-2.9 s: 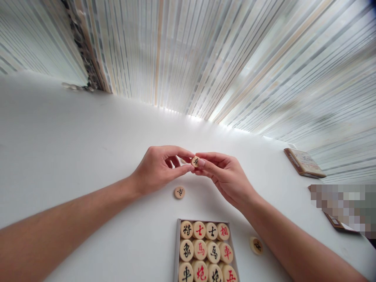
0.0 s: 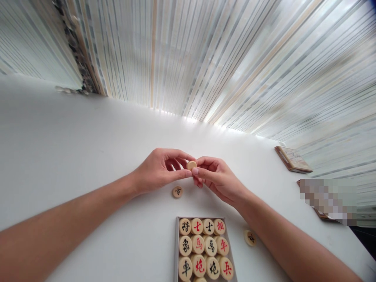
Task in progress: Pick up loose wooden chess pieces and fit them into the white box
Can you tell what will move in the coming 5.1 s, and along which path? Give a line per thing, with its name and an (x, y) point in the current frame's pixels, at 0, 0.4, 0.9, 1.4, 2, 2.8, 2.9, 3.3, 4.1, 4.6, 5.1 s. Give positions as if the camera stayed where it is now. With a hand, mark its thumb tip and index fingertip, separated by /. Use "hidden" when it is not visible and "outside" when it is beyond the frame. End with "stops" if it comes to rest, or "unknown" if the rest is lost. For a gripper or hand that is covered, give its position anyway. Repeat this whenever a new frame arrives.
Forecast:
round wooden chess piece with black 卒 character: (192, 165) (190, 165) (200, 181) (238, 229) outside outside outside outside outside stops
round wooden chess piece with black 卒 character: (177, 192) (177, 192) (177, 192) (177, 192) (177, 192) (177, 192) (177, 192) (177, 192) (178, 191) (188, 160) (194, 168)
left hand: (195, 174)/(196, 164) (187, 168)/(191, 166) (193, 182)/(198, 181) (185, 171)/(193, 170) (185, 168)/(195, 168) (184, 167)/(194, 165) (184, 167)/(194, 165) (185, 169)/(193, 165) (175, 199)/(185, 194) (195, 159)/(190, 157) (199, 167)/(198, 164)
right hand: (191, 173)/(193, 171) (188, 172)/(186, 162) (194, 195)/(194, 179) (235, 243)/(237, 227) outside outside outside outside (204, 154)/(201, 151) (192, 171)/(191, 166) (193, 173)/(190, 172)

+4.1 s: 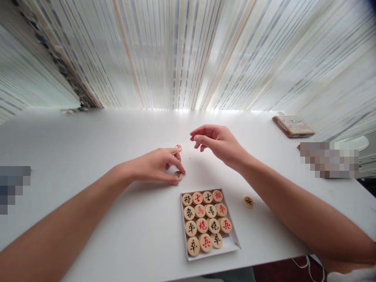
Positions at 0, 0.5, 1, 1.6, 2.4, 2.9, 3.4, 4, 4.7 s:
round wooden chess piece with black 卒 character: (179, 175) (182, 147) (187, 152) (188, 153) (187, 152) (190, 156) (188, 153) (191, 157) (190, 157)
left hand: (177, 181)/(185, 176) (186, 145)/(184, 144) (190, 150)/(191, 149) (191, 152)/(193, 148) (189, 152)/(191, 146) (194, 160)/(197, 152) (191, 154)/(192, 148) (193, 160)/(196, 150) (193, 163)/(194, 153)
right hand: (192, 138)/(190, 137) (185, 154)/(185, 152) (184, 156)/(185, 156) (185, 153)/(183, 153) (186, 155)/(182, 152) (184, 159)/(191, 161) (187, 156)/(185, 156) (185, 164)/(193, 161) (185, 162)/(191, 163)

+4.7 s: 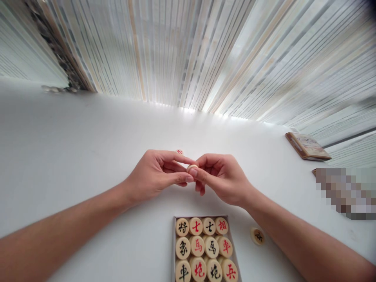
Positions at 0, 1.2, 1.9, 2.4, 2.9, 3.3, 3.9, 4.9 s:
round wooden chess piece with black 卒 character: (193, 171) (189, 162) (191, 165) (192, 168) (192, 171) (192, 167) stops
left hand: (196, 180)/(198, 165) (191, 168)/(188, 157) (194, 175)/(190, 161) (194, 175)/(196, 164) (196, 178)/(198, 170) (191, 171)/(201, 164) (190, 167)/(197, 164) (194, 172)/(191, 169)
right hand: (186, 177)/(192, 177) (192, 167)/(189, 160) (192, 161)/(182, 163) (188, 170)/(182, 163) (189, 169)/(188, 175) (187, 174)/(184, 166) (188, 175)/(190, 167) (190, 176)/(186, 163)

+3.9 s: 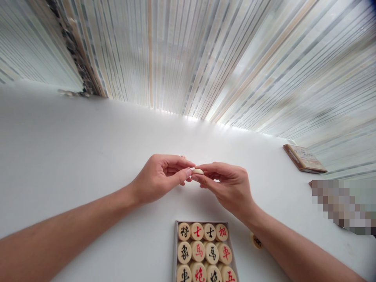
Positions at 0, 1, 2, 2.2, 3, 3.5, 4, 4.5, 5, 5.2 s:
round wooden chess piece with black 卒 character: (198, 172) (196, 171) outside outside outside stops
round wooden chess piece with black 卒 character: (257, 242) (257, 242) (257, 242) (257, 242) (257, 242) (257, 242) (257, 242) (257, 242) (257, 243) (248, 222)
left hand: (194, 173)/(200, 170) (198, 177)/(195, 175) (194, 175)/(196, 177) (195, 176)/(196, 178) (185, 165)/(186, 173) (154, 136)/(159, 144) (171, 142)/(171, 148) (181, 158)/(180, 162) (182, 164)/(184, 167) (182, 168)/(183, 171)
right hand: (191, 181)/(194, 172) (193, 181)/(190, 169) outside outside outside (237, 158)/(229, 160) (230, 168)/(225, 172) (252, 201)/(247, 191) (254, 243)/(250, 242) (242, 224)/(245, 224)

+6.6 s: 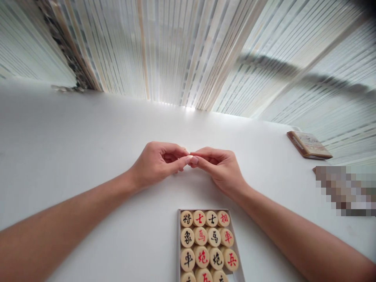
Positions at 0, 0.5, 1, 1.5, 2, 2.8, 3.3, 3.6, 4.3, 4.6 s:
left hand: (193, 163)/(192, 162) (193, 159)/(192, 154) (196, 164)/(196, 154) (194, 161)/(196, 159) (194, 160)/(195, 154) (197, 172)/(195, 164) (196, 162)/(193, 157) (194, 161)/(192, 155) (192, 161)/(192, 154) (194, 160)/(192, 150)
right hand: (190, 162)/(190, 160) (192, 157)/(189, 149) (189, 166)/(191, 155) (191, 160)/(194, 160) (188, 167)/(190, 153) (188, 163)/(188, 159) (190, 163)/(188, 151) (191, 162)/(192, 151) (191, 163)/(192, 153) (192, 158)/(190, 148)

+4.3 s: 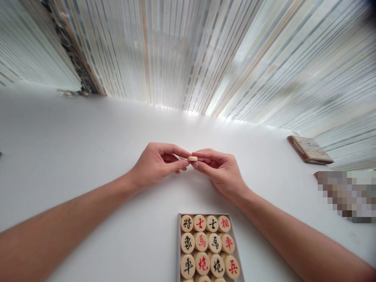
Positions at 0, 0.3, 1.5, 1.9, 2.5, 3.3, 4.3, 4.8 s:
left hand: (193, 164)/(192, 157) (194, 163)/(193, 153) (193, 169)/(196, 155) (194, 173)/(201, 165) (194, 172)/(197, 163) (194, 170)/(196, 160) (194, 163)/(193, 155) (189, 160)/(191, 156)
right hand: (192, 166)/(193, 156) (193, 161)/(191, 151) (193, 155)/(189, 168) (188, 166)/(193, 172) (189, 170)/(193, 171) (191, 176)/(190, 167) (191, 164)/(186, 159) (190, 168)/(191, 155)

